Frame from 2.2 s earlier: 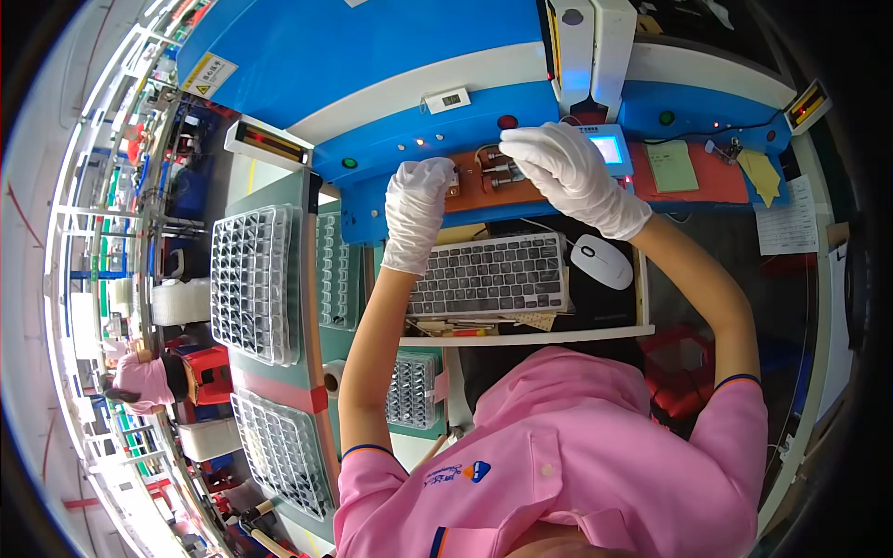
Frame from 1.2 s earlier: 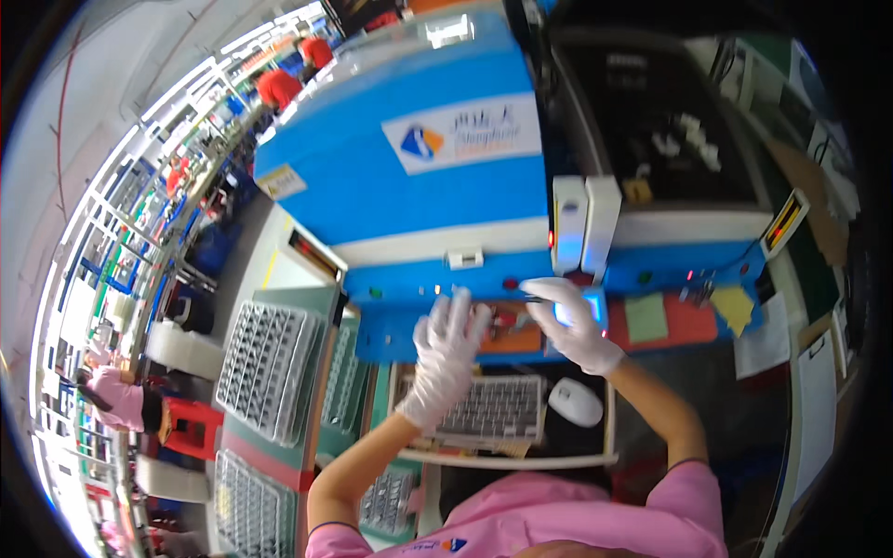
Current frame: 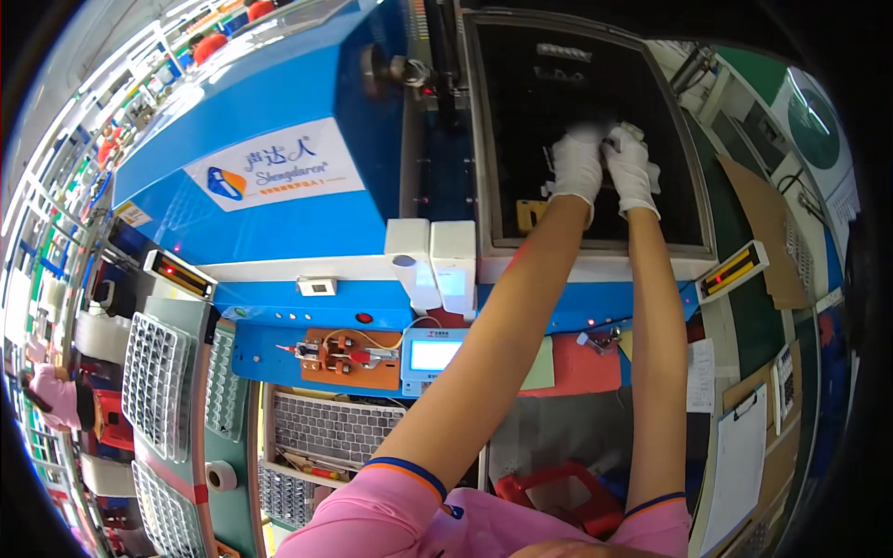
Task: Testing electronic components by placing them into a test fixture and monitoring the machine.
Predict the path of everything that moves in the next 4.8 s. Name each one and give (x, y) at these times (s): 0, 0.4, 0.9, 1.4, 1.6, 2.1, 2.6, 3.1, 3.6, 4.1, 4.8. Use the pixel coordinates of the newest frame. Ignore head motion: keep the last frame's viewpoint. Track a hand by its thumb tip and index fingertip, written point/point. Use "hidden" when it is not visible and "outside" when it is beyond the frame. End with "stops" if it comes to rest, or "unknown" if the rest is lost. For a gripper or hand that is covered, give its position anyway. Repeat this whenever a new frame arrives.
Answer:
small black electronic component: (310, 349) (310, 349) (310, 349) (310, 349) (310, 349) (310, 349) (310, 349) (354, 350) (409, 350) (321, 290) (323, 149)
small black electronic component: hidden (573, 351) hidden hidden hidden (318, 454) (327, 458) (302, 347) (318, 344) stops
small black electronic component: hidden hidden hidden hidden hidden hidden hidden hidden hidden (272, 184) (286, 150)
toggle clamp lever with large red handle: (360, 357) (360, 357) (360, 357) (360, 357) (360, 357) hidden hidden hidden (394, 354) (380, 356) (361, 358)
left hand: (594, 148)/(592, 142) (565, 360)/(578, 345) (496, 354)/(519, 328) (507, 344)/(530, 316) (509, 352)/(526, 322) (317, 454)/(324, 434) (317, 454)/(333, 449) (308, 350)/(303, 335) (320, 344)/(315, 334) (310, 327)/(307, 308) (305, 148)/(300, 136)
right hand: (602, 144)/(603, 134) (589, 149)/(587, 137) (643, 161)/(652, 122) (666, 305)/(701, 289) (666, 310)/(708, 294) (362, 378)/(334, 357) (355, 341)/(349, 333) (322, 336)/(309, 323) (414, 353)/(402, 334) (329, 300)/(318, 284) (319, 155)/(322, 142)

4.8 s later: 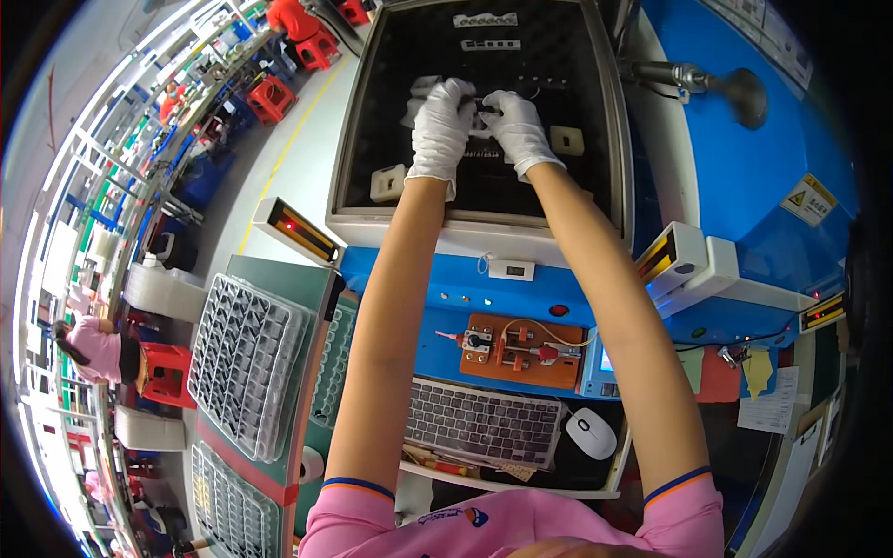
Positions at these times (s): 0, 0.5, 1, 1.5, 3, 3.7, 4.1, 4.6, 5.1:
small black electronic component: (465, 100) (463, 242) (436, 295) (274, 359) hidden hidden hidden hidden hidden
left hand: (474, 104)/(472, 89) (458, 249)/(457, 225) (443, 295)/(446, 277) (286, 343)/(283, 316) (199, 430)/(200, 420) (218, 524)/(213, 526) (199, 526)/(201, 529) (301, 460)/(309, 435) (479, 317)/(476, 310)
right hand: (480, 116)/(483, 102) (501, 111)/(499, 69) (556, 292)/(562, 275) (562, 299)/(558, 288) (562, 292)/(551, 275) (579, 317)/(569, 304) (477, 345)/(469, 330) (478, 330)/(468, 320) (571, 351)/(565, 341)

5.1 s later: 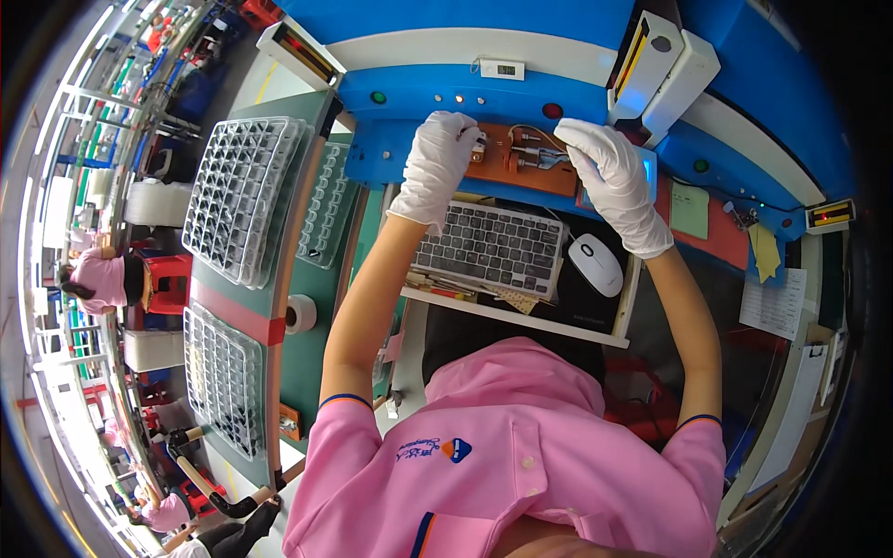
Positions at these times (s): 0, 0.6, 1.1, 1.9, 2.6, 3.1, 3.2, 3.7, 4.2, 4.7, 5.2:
small black electronic component: hidden hidden hidden hidden hidden hidden hidden (362, 163) (236, 198) hidden hidden
small black electronic component: hidden hidden (555, 140) (752, 59) (741, 62) (741, 62) (741, 62) hidden hidden hidden hidden
left hand: (474, 128)/(471, 123) (474, 136)/(471, 122) (481, 131)/(489, 101) (738, 61)/(736, 55) (664, 188)/(676, 180) (650, 188)/(657, 181) (654, 190)/(660, 182) (354, 175)/(352, 155) (243, 194)/(235, 202) (237, 191)/(238, 194) (191, 401)/(193, 403)
right hand: (568, 149)/(560, 130) (577, 156)/(570, 138) (556, 155)/(552, 135) (748, 55)/(749, 47) (778, 79)/(783, 55) (764, 221)/(791, 224) (770, 222)/(796, 224) (603, 179)/(593, 135) (568, 156)/(548, 101) (567, 156)/(571, 77) (575, 149)/(559, 96)

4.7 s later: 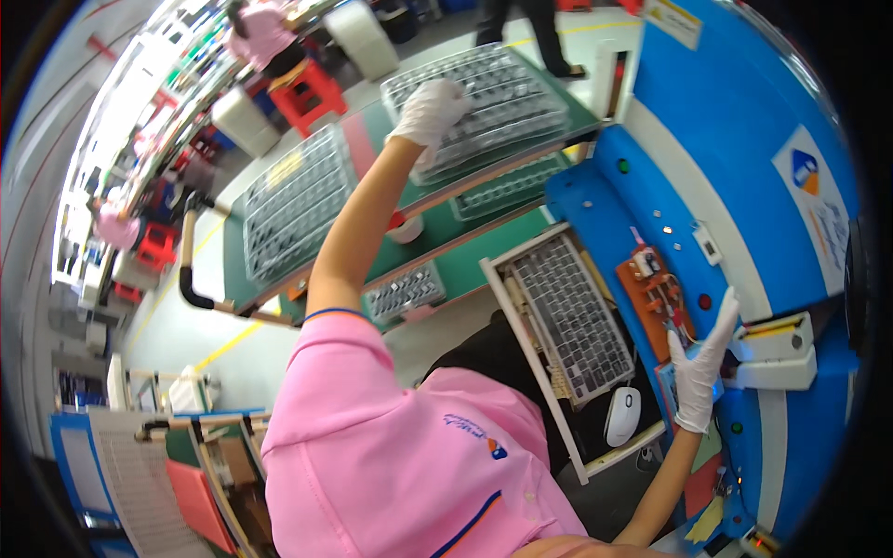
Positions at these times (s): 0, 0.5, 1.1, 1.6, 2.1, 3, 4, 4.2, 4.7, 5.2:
small black electronic component: hidden hidden hidden hidden hidden hidden hidden (753, 149) (750, 133) (755, 122)
small black electronic component: (647, 261) (647, 261) (647, 261) hidden hidden (688, 316) (760, 177) (752, 171) (748, 167) (745, 169)
toggle clamp lever with large red handle: hidden hidden (693, 332) (674, 322) stops
left hand: (470, 103)/(465, 104) (247, 186)/(245, 188) (241, 199)/(239, 198) (284, 101)/(292, 90) (641, 261)/(657, 245) (624, 262)/(657, 259) (747, 173)/(747, 167) (753, 149)/(756, 139) (751, 132)/(754, 108) (762, 126)/(759, 116)
right hand: (680, 334)/(735, 296) (687, 335)/(716, 297) (685, 336)/(695, 317) (648, 271)/(647, 245) (670, 275)/(675, 258) (680, 323)/(691, 305) (756, 174)/(763, 173) (748, 167)/(754, 163) (744, 166)/(749, 160) (743, 170)/(746, 160)

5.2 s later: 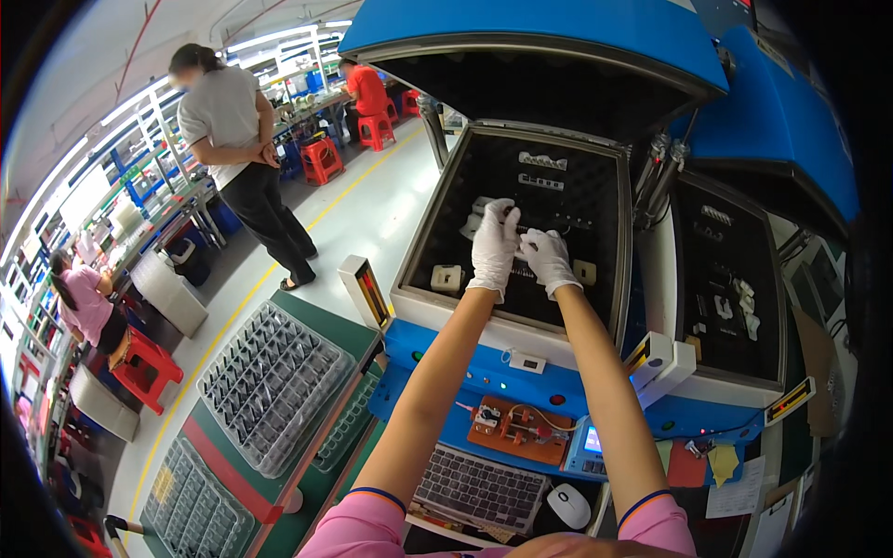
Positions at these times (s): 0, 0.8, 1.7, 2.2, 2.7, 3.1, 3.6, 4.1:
small black electronic component: (508, 211) (458, 358) (255, 372) (272, 362) hidden hidden hidden hidden
left hand: (516, 209)/(509, 201) (466, 364)/(467, 356) (262, 371)/(254, 375) (284, 366)/(271, 367) (224, 397)/(146, 383) (160, 524)/(158, 528) (167, 536)/(168, 540) (291, 476)/(298, 460)
right hand: (523, 250)/(521, 238) (554, 387)/(554, 370) (541, 422)/(539, 412) (542, 420)/(547, 419) (545, 417)/(577, 362) (543, 428)/(534, 410) (567, 421)/(570, 420) (484, 413)/(479, 401)

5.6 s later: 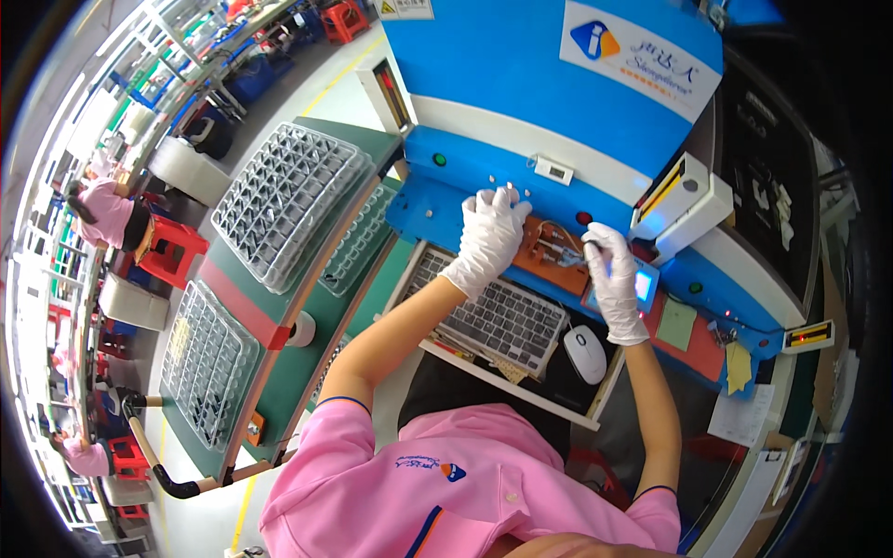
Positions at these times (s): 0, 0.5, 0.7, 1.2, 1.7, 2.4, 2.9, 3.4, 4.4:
small black electronic component: (760, 194) (760, 194) (760, 194) hidden hidden hidden hidden hidden (458, 331)
small black electronic component: (594, 247) hidden hidden hidden hidden (759, 192) (760, 195) (760, 195) hidden
left hand: (517, 219)/(524, 207) (613, 263)/(640, 233) (764, 300)/(798, 231) (748, 204)/(752, 183) (772, 178)/(777, 166) (659, 313)/(673, 302) (654, 312)/(668, 302) (657, 306)/(676, 297) (455, 333)/(465, 322)
right hand: (586, 247)/(590, 231) (716, 237)/(722, 217) (789, 183)/(794, 172) (761, 189)/(764, 177) (760, 187)/(763, 180) (760, 193)/(759, 179) (783, 214)/(797, 183) (751, 346)/(773, 335) (566, 257)/(560, 237)

